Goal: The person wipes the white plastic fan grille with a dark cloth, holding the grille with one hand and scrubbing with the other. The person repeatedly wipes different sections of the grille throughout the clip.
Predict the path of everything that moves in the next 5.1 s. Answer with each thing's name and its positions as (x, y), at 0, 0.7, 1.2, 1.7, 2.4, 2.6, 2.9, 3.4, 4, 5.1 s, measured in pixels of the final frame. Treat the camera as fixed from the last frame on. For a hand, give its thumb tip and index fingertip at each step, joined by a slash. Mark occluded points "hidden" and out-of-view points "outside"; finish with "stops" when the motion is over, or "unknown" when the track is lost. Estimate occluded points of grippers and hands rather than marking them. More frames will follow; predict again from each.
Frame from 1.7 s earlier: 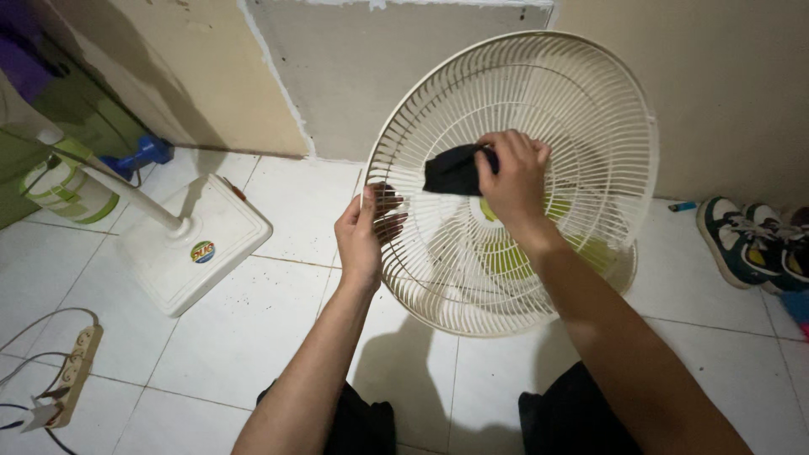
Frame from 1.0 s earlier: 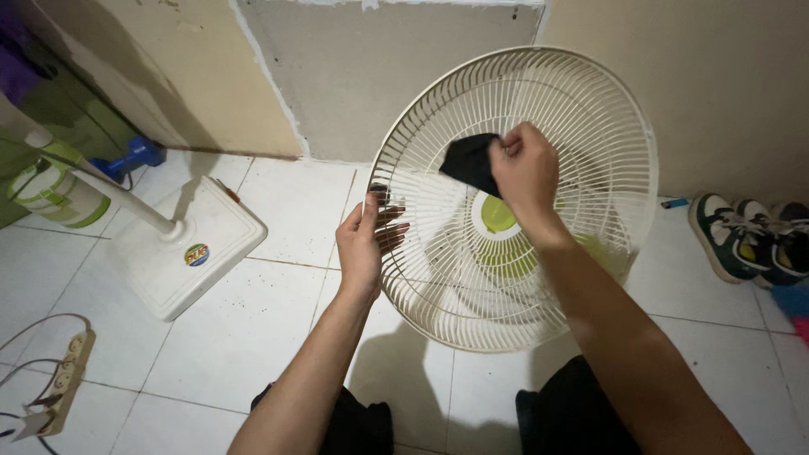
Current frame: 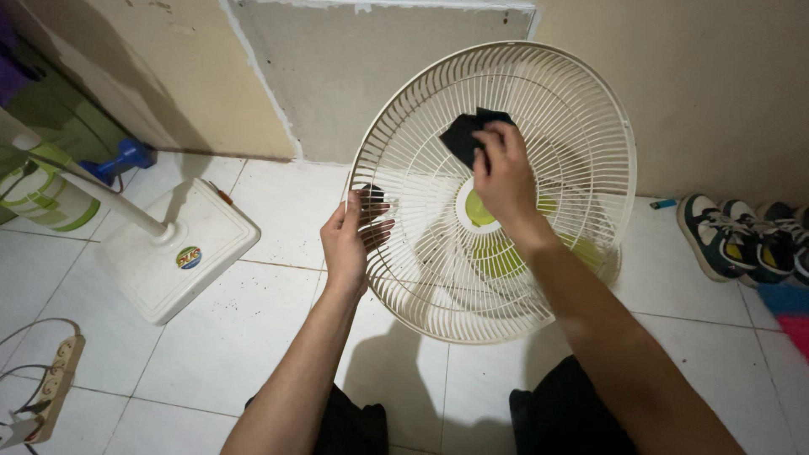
white fan grille with green center cap: (489, 197) (477, 166) (459, 154) (432, 153) (386, 167) (392, 170) (394, 174) (399, 175) (418, 173) (448, 173)
black cloth: (470, 134) (462, 93) (432, 105) (422, 180) (416, 207) (424, 213) (433, 211) (460, 226) (457, 171) (432, 133)
left hand: (351, 194)/(374, 197) (334, 192)/(361, 192) (316, 193)/(346, 191) (285, 199)/(318, 192) (238, 231)/(283, 215) (246, 229)/(290, 214) (252, 229)/(290, 214) (258, 228)/(294, 215) (274, 227)/(309, 213) (303, 215)/(332, 206)
right hand: (478, 152)/(478, 132) (421, 139)/(445, 88) (431, 134)/(409, 109) (418, 207)/(422, 179) (433, 188)/(442, 187) (432, 204)/(445, 211) (450, 184)/(432, 198) (463, 182)/(450, 191) (462, 188)/(463, 167) (440, 165)/(434, 139)

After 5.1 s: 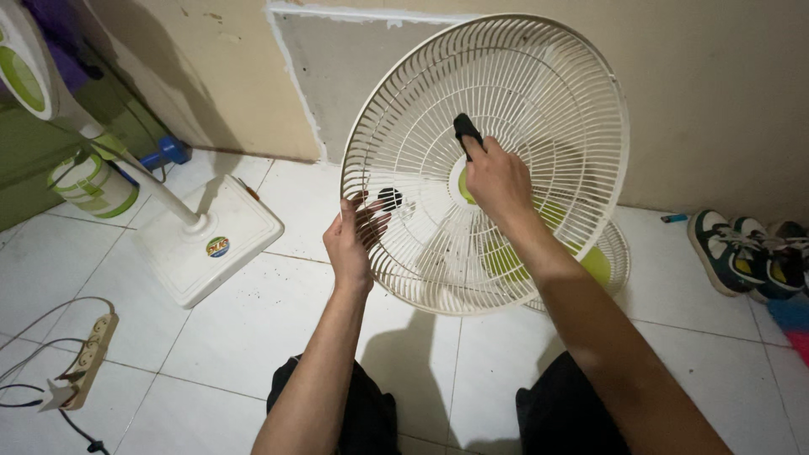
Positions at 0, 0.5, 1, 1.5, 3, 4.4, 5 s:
white fan grille with green center cap: (483, 171) (489, 172) (497, 185) (496, 188) (507, 208) (458, 141) (458, 136)
black cloth: (468, 131) (470, 129) (472, 131) (468, 130) (479, 118) (411, 195) (410, 186)
left hand: (344, 202)/(368, 197) (344, 201)/(369, 197) (356, 199)/(379, 198) (352, 198)/(378, 200) (370, 200)/(393, 204) (310, 204)/(347, 200) (326, 203)/(354, 197)
right hand: (474, 163)/(469, 138) (476, 162)/(470, 136) (472, 164)/(472, 143) (472, 162)/(469, 136) (482, 150)/(483, 124) (418, 219)/(410, 205) (418, 218)/(409, 196)

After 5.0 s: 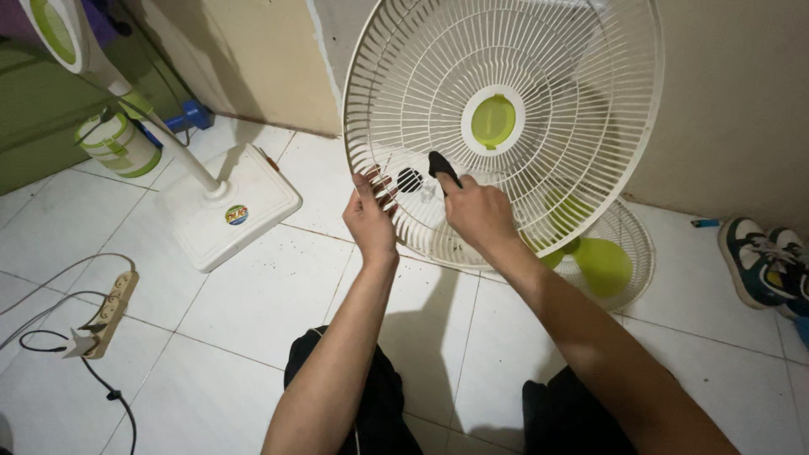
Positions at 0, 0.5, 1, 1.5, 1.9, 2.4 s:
white fan grille with green center cap: (498, 116) (505, 100) (508, 105) (519, 107) stops
black cloth: (441, 167) (423, 176) (441, 156) (428, 168) (435, 160) (413, 181)
right hand: (447, 200)/(439, 177) (440, 203)/(429, 181) (454, 190)/(445, 172) (434, 200)/(433, 183) (437, 190)/(440, 180) (419, 205)/(419, 194)

